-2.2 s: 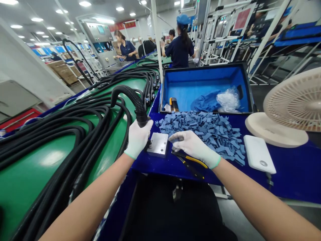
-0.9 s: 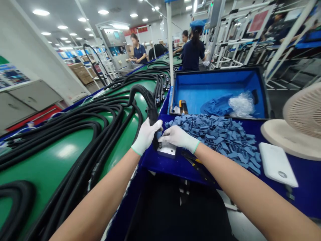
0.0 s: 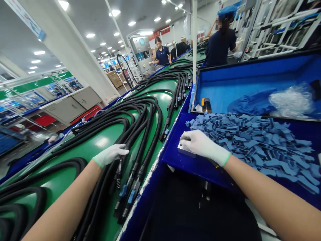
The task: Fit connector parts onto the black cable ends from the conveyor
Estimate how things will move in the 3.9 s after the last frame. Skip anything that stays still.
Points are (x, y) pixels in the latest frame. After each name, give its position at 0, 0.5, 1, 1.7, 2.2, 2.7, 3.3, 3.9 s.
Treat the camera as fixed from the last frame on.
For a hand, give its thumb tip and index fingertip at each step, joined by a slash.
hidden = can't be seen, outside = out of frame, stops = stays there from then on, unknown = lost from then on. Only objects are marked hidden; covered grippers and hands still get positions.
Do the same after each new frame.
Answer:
black corrugated hose: (134, 140) (146, 137) (154, 147) (153, 136) (154, 135) (152, 139) (161, 142) (158, 141)
yellow-handled pliers: (216, 164) (216, 164) (218, 160) (196, 156) (197, 159) (206, 160) (216, 161) (216, 161)
right hand: (181, 142)/(180, 145) (175, 179)/(167, 179) (226, 173)/(226, 174) (201, 172)/(183, 161) (201, 173)/(194, 159) unknown

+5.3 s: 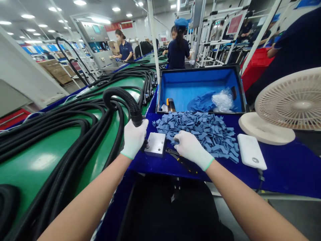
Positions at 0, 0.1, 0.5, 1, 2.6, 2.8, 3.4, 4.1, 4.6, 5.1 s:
black corrugated hose: (124, 96) (126, 95) (129, 93) (132, 93) (83, 177) hidden hidden hidden hidden hidden
black corrugated hose: hidden hidden hidden hidden (40, 167) (81, 175) (103, 161) (107, 154) (108, 150) (111, 146)
yellow-handled pliers: (180, 159) (180, 159) (180, 159) (180, 159) (180, 159) (180, 159) (178, 157) (163, 163) (168, 159) (172, 160)
small blue plastic clip: (175, 139) (164, 140) (148, 136) (147, 135) (89, 205) (89, 205) (89, 205) (89, 205) hidden hidden
right hand: (177, 145)/(175, 144) (167, 143)/(164, 141) (150, 141)/(153, 142) (146, 142)/(150, 143) (118, 230)/(108, 203) (152, 224)/(145, 208) (185, 163)/(185, 163) (162, 180)/(155, 172) (172, 171)/(165, 161) unknown

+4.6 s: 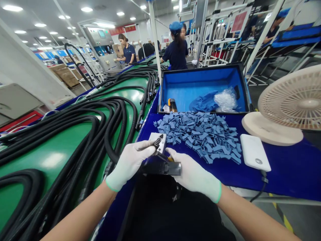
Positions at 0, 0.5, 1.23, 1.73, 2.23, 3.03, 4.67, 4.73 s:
black corrugated hose: (109, 149) (111, 145) (117, 159) (112, 148) (103, 107) (131, 88) (80, 174) (80, 174)
yellow-handled pliers: (168, 159) (172, 160) (178, 162) stops
small blue plastic clip: hidden hidden hidden hidden hidden (149, 135) (70, 210) (70, 210)
left hand: (156, 146)/(158, 142) (158, 142)/(159, 138) (165, 168)/(172, 168) (163, 168)/(163, 164) (133, 128)/(133, 126) (150, 122)/(150, 120) unknown

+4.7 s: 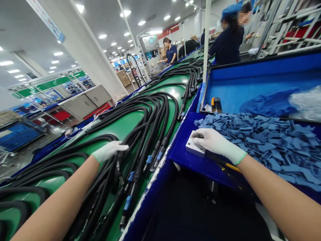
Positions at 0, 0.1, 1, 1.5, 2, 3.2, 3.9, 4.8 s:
black corrugated hose: hidden hidden (152, 146) (158, 135) (157, 135) (163, 131) (162, 128) (165, 122)
yellow-handled pliers: (226, 165) (226, 165) (226, 163) (205, 153) (202, 153) (213, 152) hidden (246, 158)
right hand: (196, 139)/(194, 140) (194, 139)/(193, 141) (228, 176)/(233, 175) (229, 176)/(218, 173) (216, 171)/(201, 151) (218, 164)/(206, 156) (218, 160)/(215, 158) (216, 176)/(213, 148)

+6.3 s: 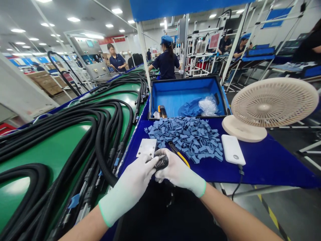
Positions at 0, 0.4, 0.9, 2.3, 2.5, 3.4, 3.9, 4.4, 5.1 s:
black corrugated hose: (102, 164) (104, 166) (99, 165) hidden (115, 105) (56, 192) (56, 192) hidden hidden
black corrugated hose: hidden hidden hidden hidden hidden hidden (48, 195) (55, 168) (97, 163)
yellow-handled pliers: (179, 154) (179, 154) (179, 154) (179, 154) (179, 154) (179, 154) (179, 154) (179, 154) (174, 149)
small blue plastic clip: hidden hidden hidden (146, 144) (138, 142) outside outside outside hidden
left hand: (153, 167)/(162, 160) (152, 169)/(162, 164) (154, 167)/(154, 150) unknown
right hand: (159, 178)/(155, 156) (158, 180)/(154, 157) (160, 174)/(161, 159) (148, 146)/(144, 146) (140, 146)/(143, 147) (139, 152)/(139, 151) (140, 150)/(138, 149) (111, 215)/(100, 206) (179, 164)/(178, 160)

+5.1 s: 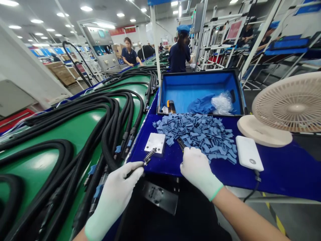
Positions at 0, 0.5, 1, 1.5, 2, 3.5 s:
black corrugated hose: (107, 153) (106, 149) (105, 144) (107, 141) (109, 143) (119, 140)
yellow-handled pliers: (183, 145) (171, 158) (155, 156) (165, 159) (163, 156) (186, 155)
left hand: (142, 168)/(144, 165) (144, 158)/(144, 153) (146, 157)/(146, 152) (153, 144)/(157, 142) (156, 144)/(157, 139) (149, 159)/(154, 160)
right hand: (188, 161)/(187, 157) (179, 169)/(167, 160) (165, 175)/(150, 165) (167, 171)/(160, 161) (172, 166)/(168, 166) (164, 177)/(166, 161)

